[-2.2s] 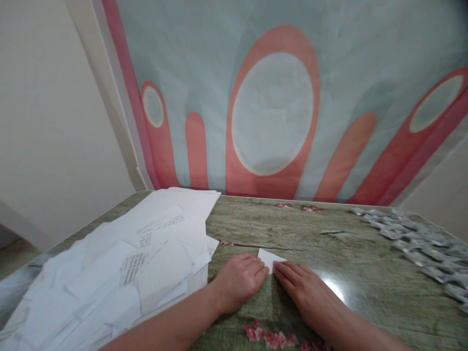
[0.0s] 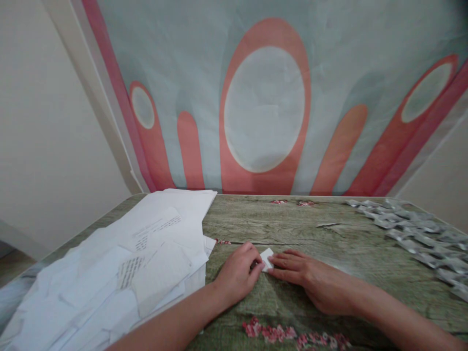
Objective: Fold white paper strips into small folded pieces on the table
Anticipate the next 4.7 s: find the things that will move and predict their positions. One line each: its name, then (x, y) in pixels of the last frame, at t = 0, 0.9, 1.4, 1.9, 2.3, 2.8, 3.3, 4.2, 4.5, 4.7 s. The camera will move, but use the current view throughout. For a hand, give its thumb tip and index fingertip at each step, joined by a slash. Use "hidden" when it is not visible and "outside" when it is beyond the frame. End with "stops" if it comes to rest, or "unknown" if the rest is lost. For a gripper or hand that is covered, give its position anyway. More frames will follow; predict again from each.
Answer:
left hand: (261, 265)/(262, 268) (266, 269)/(268, 268) (263, 266)/(264, 269) (262, 267)/(263, 268) (262, 266)/(263, 268) (261, 265)/(265, 258) (263, 276)/(268, 271) (272, 299)/(272, 274) stops
right hand: (307, 291)/(267, 272) (307, 288)/(267, 263) (304, 289)/(269, 275) (304, 286)/(269, 274) (303, 289)/(267, 275) (300, 292)/(267, 274) (295, 290)/(268, 275) (285, 272)/(266, 266) (279, 276)/(263, 266) (276, 278)/(265, 268)

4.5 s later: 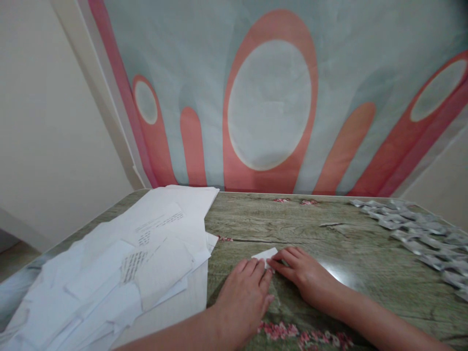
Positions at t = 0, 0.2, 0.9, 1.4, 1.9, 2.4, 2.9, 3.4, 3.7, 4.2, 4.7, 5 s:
small folded white paper: (265, 257) (265, 257) (265, 258) (265, 259) (266, 259) (266, 260) (268, 260) (269, 263) stops
left hand: (275, 297)/(274, 272) (276, 297)/(272, 272) (279, 300)/(269, 271) (267, 283)/(256, 262) (260, 263)/(255, 254) (260, 263)/(256, 255) (261, 265)/(257, 257) (262, 268)/(259, 259) (264, 269)/(261, 261) (266, 268)/(268, 265) (267, 270)/(271, 270) (272, 279)/(270, 274)
right hand: (281, 274)/(265, 264) (278, 276)/(267, 265) (279, 277)/(267, 265) (279, 277)/(268, 264) (276, 276)/(267, 266) (273, 267)/(272, 253) (274, 268)/(272, 253) (275, 273)/(273, 258) (274, 273)/(275, 260) (273, 272)/(271, 264) (275, 273)/(268, 267) (275, 273)/(269, 269)

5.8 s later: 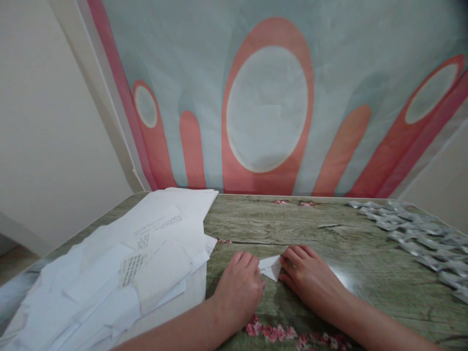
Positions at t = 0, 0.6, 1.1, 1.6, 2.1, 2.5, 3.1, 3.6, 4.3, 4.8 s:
left hand: (265, 284)/(260, 280) (262, 276)/(261, 275) (263, 272)/(265, 261) (265, 274)/(264, 266) (257, 272)/(265, 272) (261, 275)/(264, 275) (263, 267)/(261, 270) (263, 267)/(258, 268) (268, 271)/(270, 269) (270, 281)/(272, 274)
right hand: (281, 274)/(282, 270) (279, 263)/(277, 256) (281, 272)/(281, 266) (279, 270)/(282, 272) (279, 274)/(278, 278) (278, 273)/(277, 278) (279, 266)/(284, 274) (279, 266)/(286, 273) (280, 265)/(281, 265) (281, 270)/(276, 270)

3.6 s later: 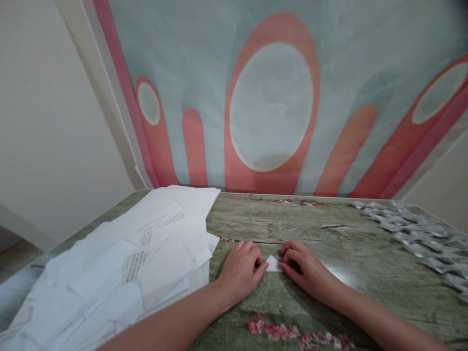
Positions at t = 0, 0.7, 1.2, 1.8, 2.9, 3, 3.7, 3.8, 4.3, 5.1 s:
small folded white paper: (272, 264) (273, 264) (274, 262) (274, 264) (269, 263) (268, 264) (270, 267) (270, 269) (272, 274) (270, 268)
left hand: (266, 265)/(261, 266) (270, 270)/(273, 268) (273, 280)/(275, 273) (269, 281)/(274, 269) (258, 276)/(262, 268) (257, 276)/(259, 269) (264, 275)/(264, 268) (266, 278)/(266, 268) (267, 279)/(271, 277) (269, 271)/(268, 275)
right hand: (282, 265)/(289, 272) (283, 264)/(283, 264) (284, 269)/(278, 269) (287, 274)/(285, 275) (287, 275)/(273, 267) (287, 275)/(273, 266) (285, 271)/(282, 270) (285, 271)/(283, 272) (285, 276)/(284, 280) (290, 274)/(278, 268)

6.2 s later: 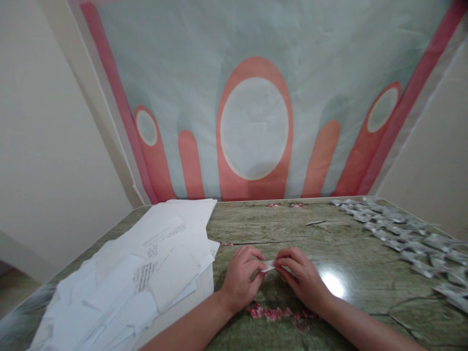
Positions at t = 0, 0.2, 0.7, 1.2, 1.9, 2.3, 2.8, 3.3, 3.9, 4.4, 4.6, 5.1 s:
small folded white paper: (268, 266) (269, 264) (270, 255) (269, 255) (269, 256) (268, 256) (270, 256) (270, 259) (265, 265) stops
left hand: (263, 271)/(269, 272) (266, 268)/(269, 268) (257, 257)/(258, 256) (258, 256)/(259, 253) (258, 257)/(260, 257) (257, 257)/(259, 257) (261, 258)/(262, 259) (263, 264)/(262, 258) (269, 270)/(264, 276) stops
right hand: (280, 267)/(274, 268) (281, 266)/(276, 268) (283, 259)/(283, 265) (282, 261)/(281, 266) (283, 259)/(280, 262) (280, 258)/(278, 260) (280, 256)/(280, 259) (282, 257)/(281, 250) (277, 267)/(275, 261) (276, 264)/(274, 267) (278, 257)/(277, 271) (276, 265)/(280, 281)

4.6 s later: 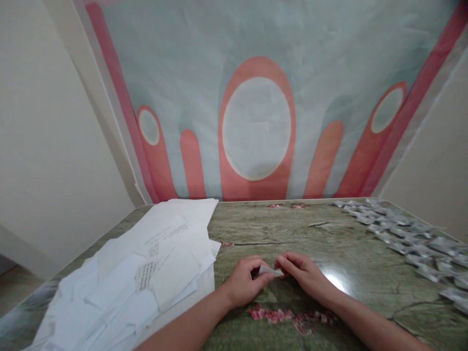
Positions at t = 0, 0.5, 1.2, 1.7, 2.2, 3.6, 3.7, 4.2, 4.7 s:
small folded white paper: (268, 271) (266, 270) (264, 270) (264, 270) (268, 260) stops
left hand: (273, 276)/(269, 279) (271, 275)/(266, 279) (270, 274)/(263, 280) (272, 275)/(262, 281) (258, 248)/(263, 259) (265, 257)/(266, 275) (266, 259)/(266, 276) (265, 259)/(264, 276) (264, 259)/(264, 272)
right hand: (279, 258)/(279, 272) (277, 266)/(282, 282) (277, 270)/(288, 290) (277, 277)/(281, 285) (280, 267)/(285, 276) (280, 264)/(284, 277) (280, 264)/(284, 276) stops

